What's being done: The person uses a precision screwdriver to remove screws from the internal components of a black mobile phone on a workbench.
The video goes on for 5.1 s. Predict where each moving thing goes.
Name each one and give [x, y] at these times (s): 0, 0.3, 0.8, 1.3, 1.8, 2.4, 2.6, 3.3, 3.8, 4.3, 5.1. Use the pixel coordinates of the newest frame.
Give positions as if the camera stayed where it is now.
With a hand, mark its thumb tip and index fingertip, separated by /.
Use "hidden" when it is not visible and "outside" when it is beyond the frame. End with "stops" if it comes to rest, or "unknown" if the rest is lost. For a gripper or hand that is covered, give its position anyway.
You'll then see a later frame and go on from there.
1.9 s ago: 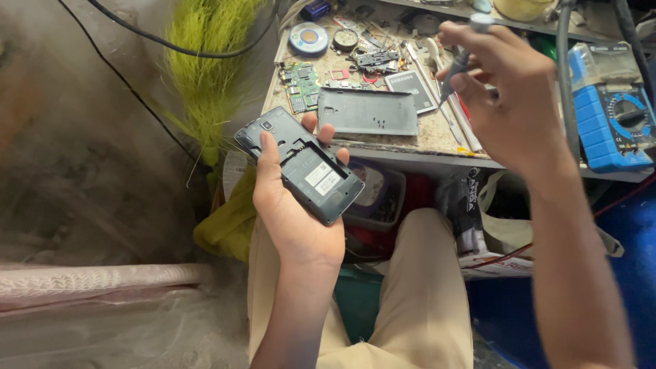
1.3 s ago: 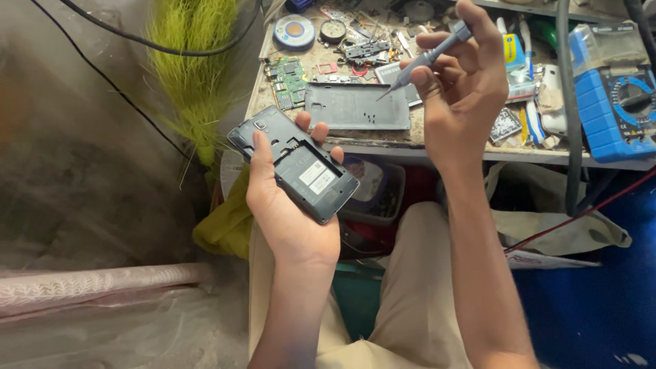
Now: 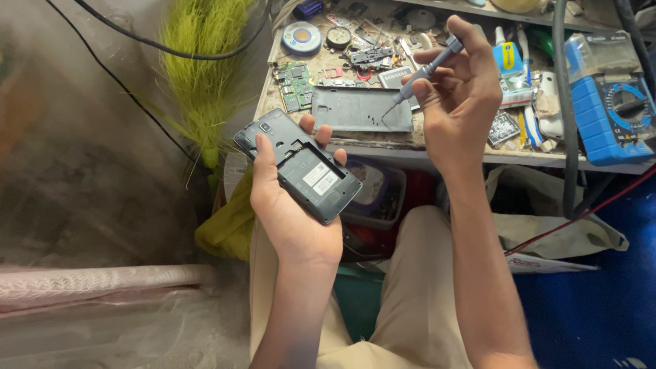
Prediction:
black mobile phone: [297, 166] [301, 165] [315, 169] [317, 169] [323, 169] [325, 171] [326, 172] [326, 172] [333, 180] [360, 158] [366, 149]
silver precision screwdriver: [423, 75] [456, 95] [451, 166] [453, 180] [462, 196] [479, 198] [471, 195] [468, 195] [485, 206] [491, 205] [501, 205]
left hand: [256, 141]/[281, 119] [239, 150]/[282, 114] [246, 154]/[305, 112] [243, 158]/[308, 109] [245, 157]/[315, 111] [246, 159]/[319, 114] [247, 162]/[322, 115] [248, 160]/[323, 117] [309, 159]/[337, 131] [368, 185]/[353, 126] [421, 192]/[413, 168]
right hand: [410, 78]/[455, 29] [449, 89]/[493, 51] [458, 166]/[501, 135] [463, 177]/[506, 143] [469, 202]/[522, 166] [486, 206]/[544, 179] [477, 203]/[541, 171] [468, 202]/[536, 173] [471, 211]/[561, 191] [477, 208]/[570, 196] [489, 202]/[587, 201]

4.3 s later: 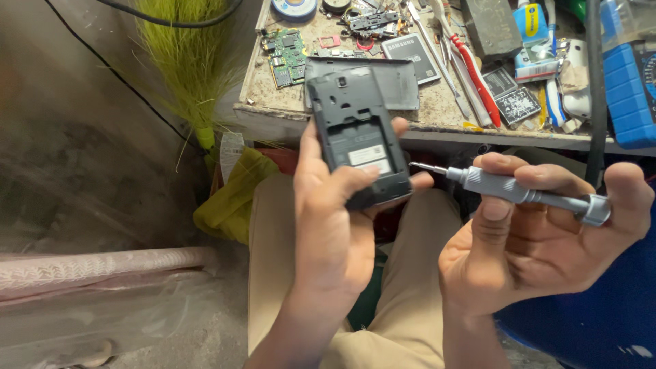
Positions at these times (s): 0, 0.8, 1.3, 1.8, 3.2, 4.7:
black mobile phone: [358, 135] [365, 125] [374, 125] [365, 122] [371, 116] [347, 132]
silver precision screwdriver: [507, 188] [518, 187] [517, 182] [526, 182] [531, 181] [523, 193]
left hand: [367, 168]/[350, 98] [428, 175]/[419, 146] [430, 173]/[426, 155] [429, 172]/[423, 157] [430, 176]/[427, 167] [291, 133]/[352, 87]
right hand: [491, 191]/[603, 178] [505, 183]/[622, 182] [502, 180]/[618, 178] [510, 182]/[627, 183] [519, 185]/[630, 191] [500, 193]/[607, 207]

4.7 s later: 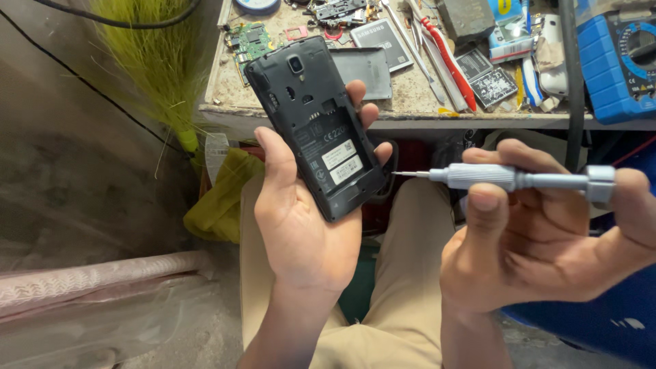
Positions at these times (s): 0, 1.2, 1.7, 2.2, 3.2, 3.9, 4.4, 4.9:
black mobile phone: [316, 128] [315, 128] [338, 133] [346, 132] [335, 131] [343, 132] [324, 127] [300, 129]
silver precision screwdriver: [500, 178] [457, 168] [445, 172] [449, 150] [439, 153] [447, 156] [437, 143] [413, 143]
left hand: [256, 134]/[318, 80] [257, 139]/[321, 86] [289, 137]/[341, 93] [298, 133]/[354, 94] [289, 137]/[335, 89] [299, 139]/[341, 93] [279, 139]/[324, 89] [259, 142]/[285, 88]
right hand: [478, 180]/[585, 188] [433, 172]/[539, 174] [425, 172]/[520, 164] [420, 155]/[506, 133] [431, 165]/[499, 135] [421, 150]/[512, 144] [412, 151]/[497, 135] [384, 151]/[474, 124]

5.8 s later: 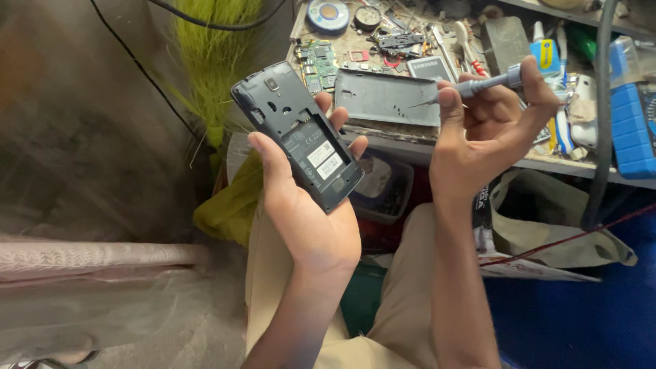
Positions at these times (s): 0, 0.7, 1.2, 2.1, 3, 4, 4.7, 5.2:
black mobile phone: [297, 136] [322, 143] [326, 147] [320, 148] [324, 151] [330, 153] stops
silver precision screwdriver: [468, 89] [501, 156] [471, 178] [457, 185] [463, 204] [474, 193] [445, 194] [457, 204]
left hand: [249, 139]/[289, 94] [254, 142]/[310, 93] [247, 154]/[317, 92] [244, 163]/[315, 97] [261, 161]/[322, 100] [264, 159]/[331, 100] [271, 167]/[328, 110] [272, 164]/[332, 110]
right hand: [449, 91]/[522, 77] [498, 162]/[577, 146] [472, 190]/[542, 161] [453, 191]/[527, 163] [461, 207]/[550, 205] [461, 204]/[573, 180] [413, 171]/[464, 136] [446, 206]/[538, 210]

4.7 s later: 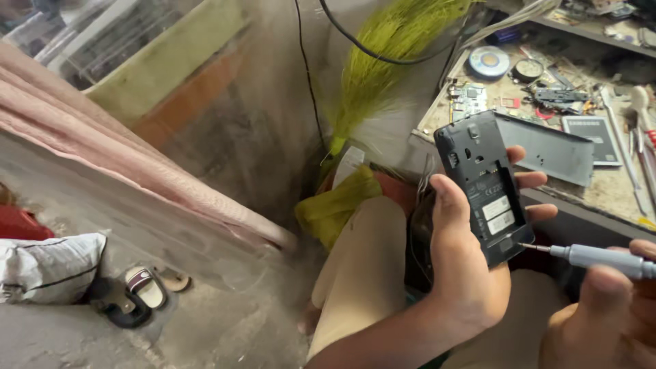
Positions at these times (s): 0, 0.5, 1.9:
silver precision screwdriver: [605, 261] [610, 278] [597, 273]
right hand: [573, 225]/[648, 208] [594, 274]/outside [561, 271]/outside

